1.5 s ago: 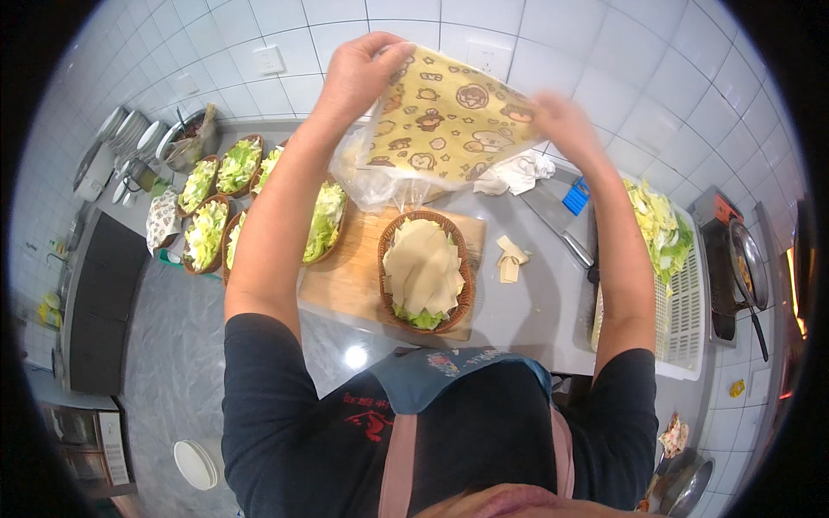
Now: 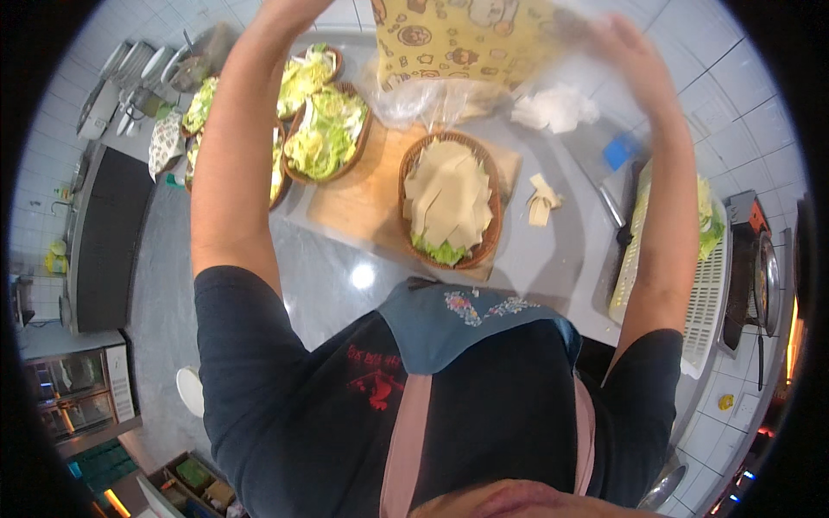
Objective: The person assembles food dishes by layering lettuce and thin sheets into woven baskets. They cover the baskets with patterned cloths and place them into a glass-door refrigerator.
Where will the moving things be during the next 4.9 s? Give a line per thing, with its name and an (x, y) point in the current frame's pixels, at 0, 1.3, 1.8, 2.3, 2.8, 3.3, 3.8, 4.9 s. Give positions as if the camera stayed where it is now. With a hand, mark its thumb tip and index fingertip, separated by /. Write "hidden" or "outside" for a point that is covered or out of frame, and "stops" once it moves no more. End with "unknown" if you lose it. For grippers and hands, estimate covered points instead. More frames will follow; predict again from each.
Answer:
yellow cartoon-patterned cloth: (460, 36) (449, 203) stops
left hand: outside (393, 238)/(403, 224) (399, 257)/(403, 248) (411, 241)/(401, 232) (413, 232)/(406, 209) (408, 233)/(400, 212) (388, 201)/(386, 181) (423, 146)/(424, 146)
right hand: (593, 28)/(586, 23) (503, 232)/(496, 217) (494, 266)/(488, 260) (492, 247)/(496, 231) (483, 241)/(492, 221) (486, 254)/(495, 236) (487, 248)/(489, 243) (496, 166)/(492, 160)

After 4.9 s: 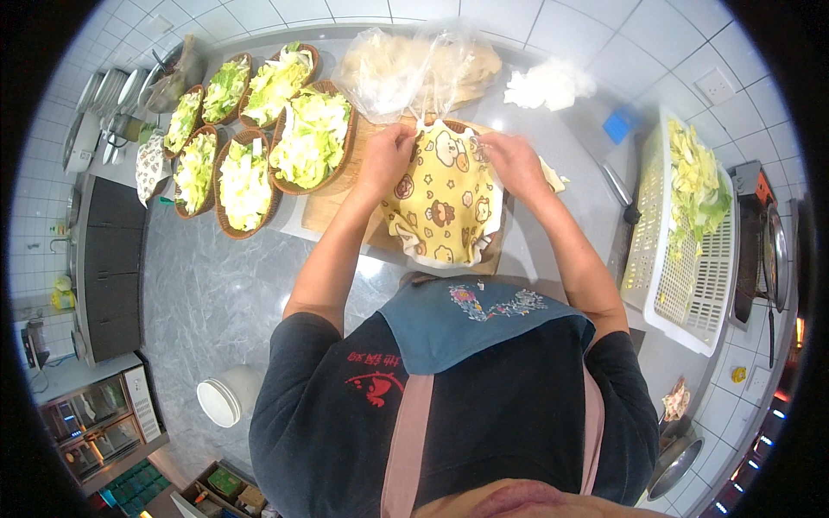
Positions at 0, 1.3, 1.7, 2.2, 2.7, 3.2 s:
yellow cartoon-patterned cloth: (443, 194) (458, 190) (456, 195) (371, 257) (233, 306) (184, 340)
woven basket of lettuce topped with thin sheets: (443, 197) (441, 195) (440, 202) (351, 284) (222, 325) (172, 347)
left hand: (410, 139)/(412, 138) (414, 219)/(419, 208) (415, 225)/(422, 213) (353, 313)/(363, 281) (247, 347)/(251, 321) (199, 373)/(198, 350)
right hand: (490, 151)/(485, 145) (504, 226)/(499, 215) (501, 232)/(496, 219) (435, 269)/(423, 248) (269, 292)/(260, 286) (196, 312)/(199, 298)

